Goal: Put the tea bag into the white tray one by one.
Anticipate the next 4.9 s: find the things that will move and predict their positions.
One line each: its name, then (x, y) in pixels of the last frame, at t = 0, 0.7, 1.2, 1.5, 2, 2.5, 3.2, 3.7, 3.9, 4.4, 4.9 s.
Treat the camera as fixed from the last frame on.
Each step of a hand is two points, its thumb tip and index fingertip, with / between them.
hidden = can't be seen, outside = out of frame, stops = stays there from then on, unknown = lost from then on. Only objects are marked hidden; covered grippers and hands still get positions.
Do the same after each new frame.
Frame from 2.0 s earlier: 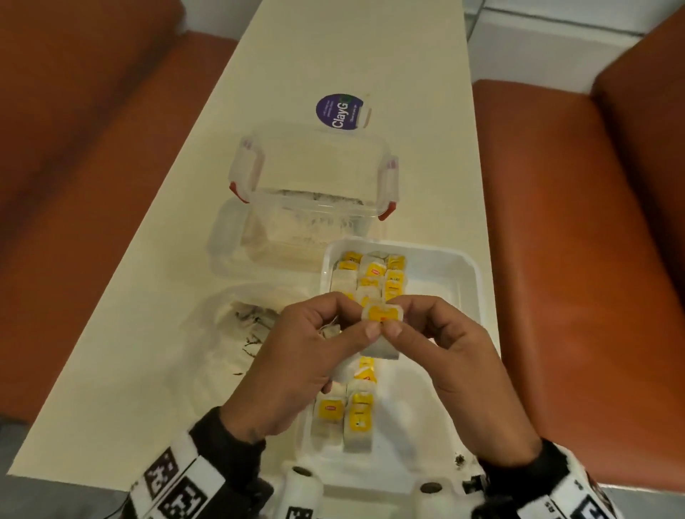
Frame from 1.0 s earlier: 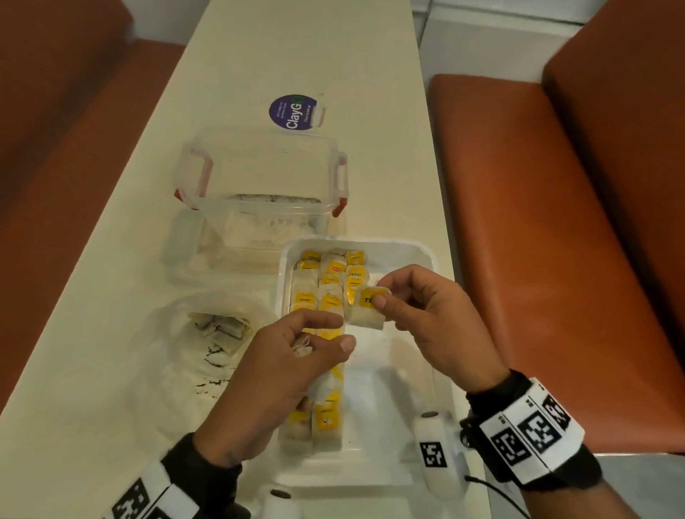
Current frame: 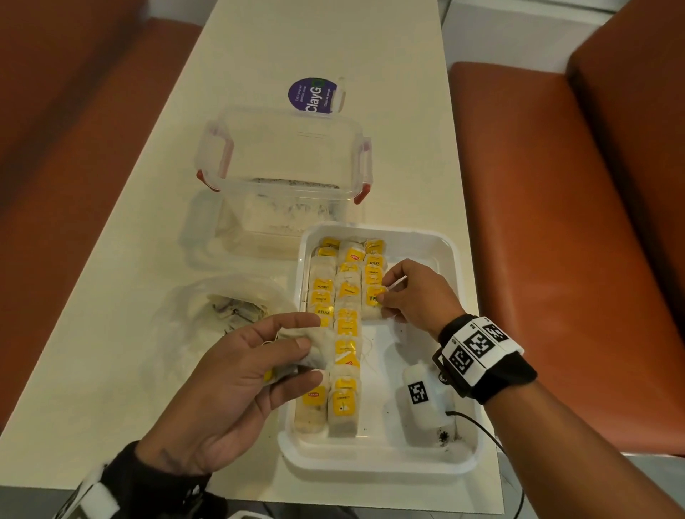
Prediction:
tea bag with yellow tag: (303, 345) (319, 331) (349, 308) (366, 307) (366, 319) (374, 334) (373, 313) (373, 315) (373, 315) hidden hidden
tea bag with yellow tag: (276, 373) (291, 361) (309, 345) (315, 351) (293, 362) (269, 373) (265, 372) (283, 365) (292, 353) (328, 330) (365, 333)
left hand: (311, 346)/(325, 326) (322, 318)/(326, 296) (334, 286)/(359, 305) (343, 295)/(365, 283) (365, 323)/(360, 320) (316, 362)/(319, 353) (310, 360)/(313, 358) (301, 372)/(320, 323) (303, 357)/(323, 305) (323, 291)/(350, 272) (366, 311)/(385, 293)
right hand: (379, 296)/(384, 287) (365, 303)/(366, 284) (372, 296)/(368, 298) (377, 288)/(367, 290) (368, 300)/(368, 297) (369, 322)/(373, 322) (369, 298)/(373, 296) (371, 294)/(378, 289) (362, 287)/(372, 286) (308, 357)/(311, 329) (393, 314)/(381, 310)

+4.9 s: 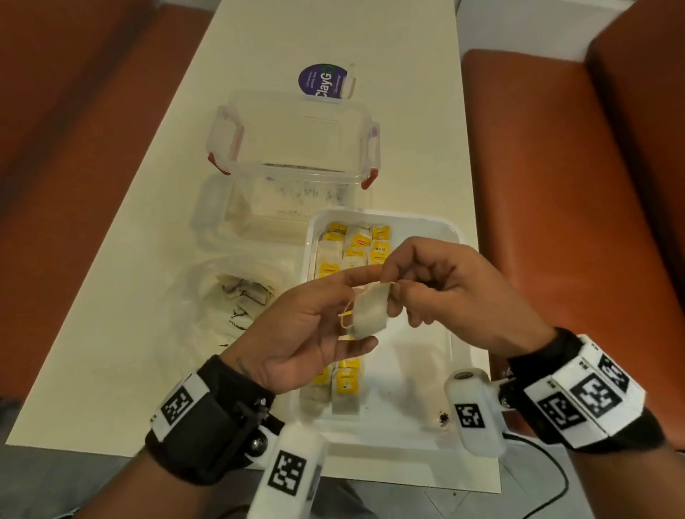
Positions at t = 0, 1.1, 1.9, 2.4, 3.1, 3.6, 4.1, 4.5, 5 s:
tea bag with yellow tag: hidden hidden hidden hidden hidden hidden (265, 285) (259, 285) (231, 304)
clear plastic bag: (228, 308) (228, 308) (228, 308) (228, 308) (228, 308) (259, 317) (259, 313) (251, 319) (239, 318)
left hand: (370, 289)/(389, 273) (377, 326)/(359, 289) (291, 361)/(288, 356) (298, 370)/(291, 336) (276, 349)/(293, 310) (262, 303)/(259, 261) (253, 289)/(258, 277) (249, 296)/(260, 267) (217, 298)/(237, 292)
right hand: (397, 293)/(385, 288) (379, 287)/(379, 284) (380, 300)/(380, 297) (381, 296)/(382, 293) (271, 295)/(301, 272) (300, 268)/(273, 262) (302, 272)/(288, 247) (311, 290)/(296, 262) (308, 290)/(292, 260)

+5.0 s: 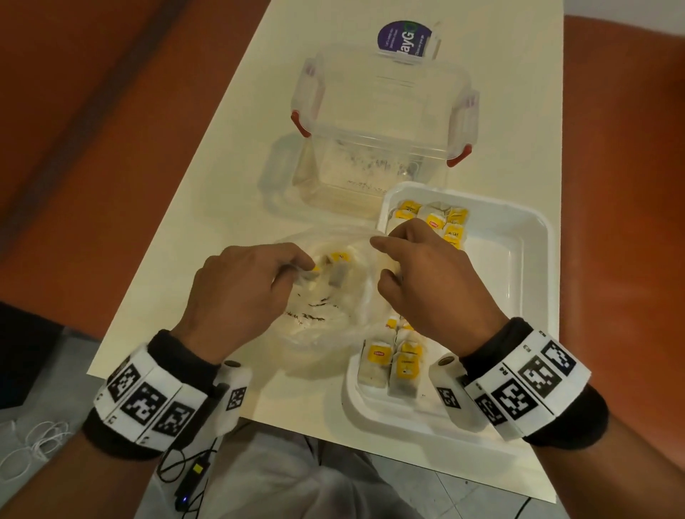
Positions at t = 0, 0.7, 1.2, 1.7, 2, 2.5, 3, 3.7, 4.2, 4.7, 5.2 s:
tea bag with yellow tag: (304, 273) (323, 266) (368, 268) (415, 269) (434, 280) (456, 287) (461, 295) (455, 303) (445, 317) (443, 318) (452, 322)
tea bag with yellow tag: hidden hidden (349, 280) (383, 291) (398, 294) (422, 299) (422, 308) (351, 291) (344, 302) (358, 308) (415, 346)
clear plastic bag: (326, 291) (310, 286) stops
left hand: (291, 265)/(311, 262) (318, 272)/(327, 246) (351, 264)/(373, 231) (400, 244)/(397, 253) (430, 277)/(410, 258) (474, 306)/(467, 295) (470, 316)/(466, 305) (393, 276)/(388, 273) (378, 322)/(374, 288) (365, 308)/(383, 274) (426, 338)/(457, 290)
right hand: (385, 269)/(369, 236) (357, 274)/(359, 244) (384, 278)/(381, 241) (433, 280)/(432, 269) (446, 274)/(445, 263) (470, 274)/(472, 276) (480, 286)/(483, 286) (470, 296)/(474, 294) (447, 305)/(449, 302) (450, 295)/(452, 295) (441, 331)/(407, 293)

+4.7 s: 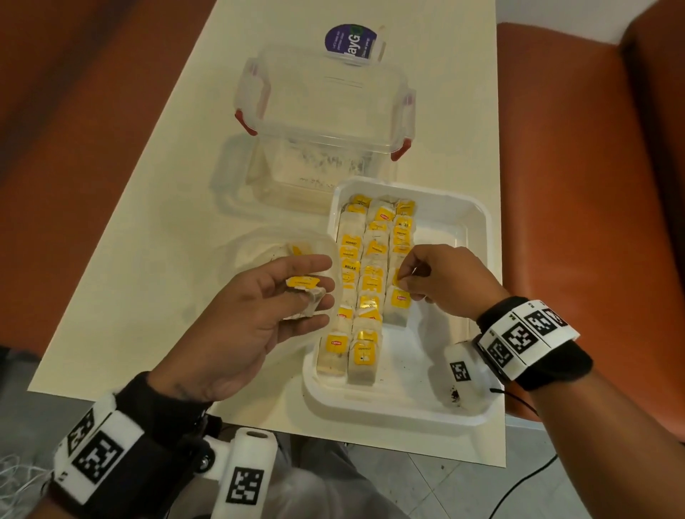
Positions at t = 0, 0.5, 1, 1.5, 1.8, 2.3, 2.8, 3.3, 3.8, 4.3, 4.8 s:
tea bag with yellow tag: (304, 295) (354, 325) (413, 352) (417, 356) (399, 370) (394, 323) stops
tea bag with yellow tag: (291, 261) (291, 261) (291, 261) (291, 261) (291, 261) (291, 261) (291, 261) (306, 250) (287, 257) (291, 252) (281, 250)
clear plastic bag: (276, 253) (276, 253) (276, 253) (276, 253) (276, 253) (276, 253) (276, 253) (297, 289) (287, 283) (285, 282) (285, 277)
left hand: (314, 297)/(330, 263) (368, 319)/(397, 273) (371, 361)/(417, 311) (434, 387)/(425, 345) (345, 339)/(341, 323) (303, 303)/(295, 296) (250, 294)/(263, 272) (308, 263)/(299, 243) (277, 257)/(289, 247) (293, 250)/(296, 233) (282, 251)/(273, 254)
right hand: (402, 282)/(403, 283) (382, 311)/(347, 278) (428, 351)/(430, 340) (425, 348)/(431, 340) (396, 365)/(403, 358) (392, 311)/(399, 308) (375, 293)/(391, 291) (349, 255)/(355, 247) (340, 239)/(319, 226) (329, 244)/(295, 228) (331, 250)/(325, 252)

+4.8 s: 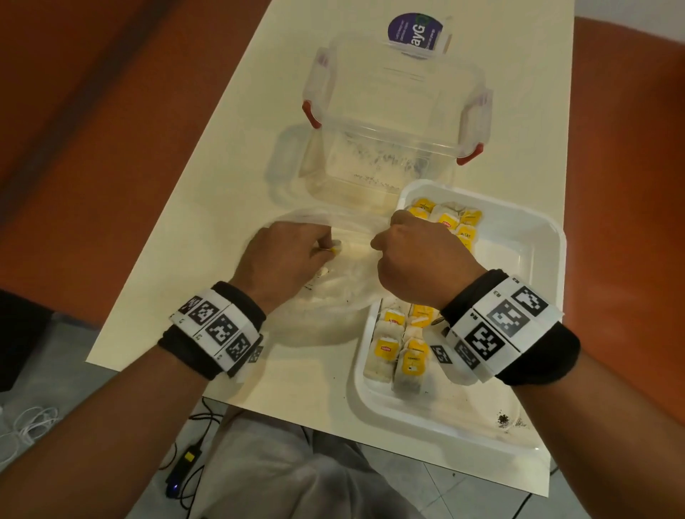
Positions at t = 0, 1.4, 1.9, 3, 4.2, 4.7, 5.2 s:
tea bag with yellow tag: hidden (387, 251) (437, 253) (463, 261) (446, 362) (448, 360) (467, 372)
tea bag with yellow tag: (333, 248) (348, 242) (392, 278) (388, 278) (343, 272) (372, 285) (418, 320)
clear plastic bag: (340, 278) (318, 279) stops
left hand: (334, 249)/(325, 252) (351, 232)/(356, 223) (425, 234)/(439, 248) (419, 232)/(423, 236) (379, 261)/(380, 261) (375, 295)/(403, 261) (415, 335)/(441, 281)
right hand: (388, 254)/(378, 254) (392, 251)/(398, 253) (439, 245)/(434, 241) (464, 248)/(460, 244) (452, 342)/(446, 341) (445, 336)/(451, 329) (419, 319)/(405, 272)

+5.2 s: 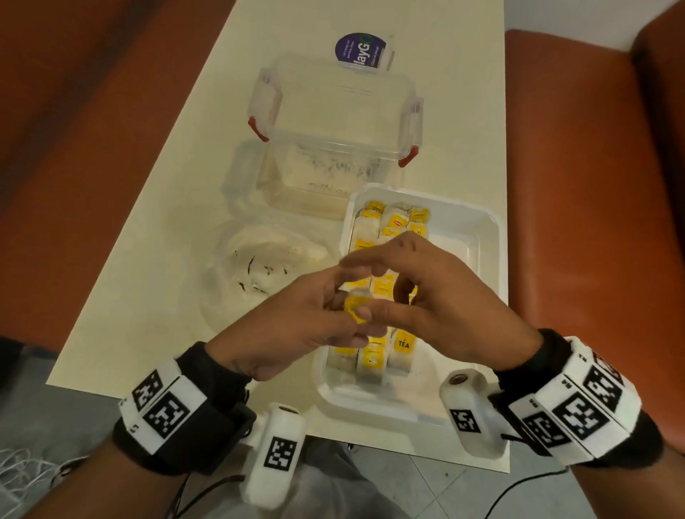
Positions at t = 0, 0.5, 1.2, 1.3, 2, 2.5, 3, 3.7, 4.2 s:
tea bag with yellow tag: (359, 309) (384, 319) (386, 305) (391, 308) (399, 392) (400, 370) (399, 367) (400, 362) (398, 362)
left hand: (361, 326)/(383, 274) (385, 337)/(408, 295) (390, 316)/(390, 305) (387, 310)/(389, 306) (329, 287)/(327, 286) (302, 278)/(300, 281) (304, 275)/(303, 280) (304, 275)/(303, 282) (287, 270)/(287, 275)
right hand: (358, 308)/(343, 266) (381, 329)/(376, 301) (397, 308)/(394, 301) (400, 302)/(395, 295) (404, 380)/(393, 374) (409, 356)/(399, 353) (410, 355)/(411, 344) (414, 381)/(396, 376) (403, 354)/(396, 351)

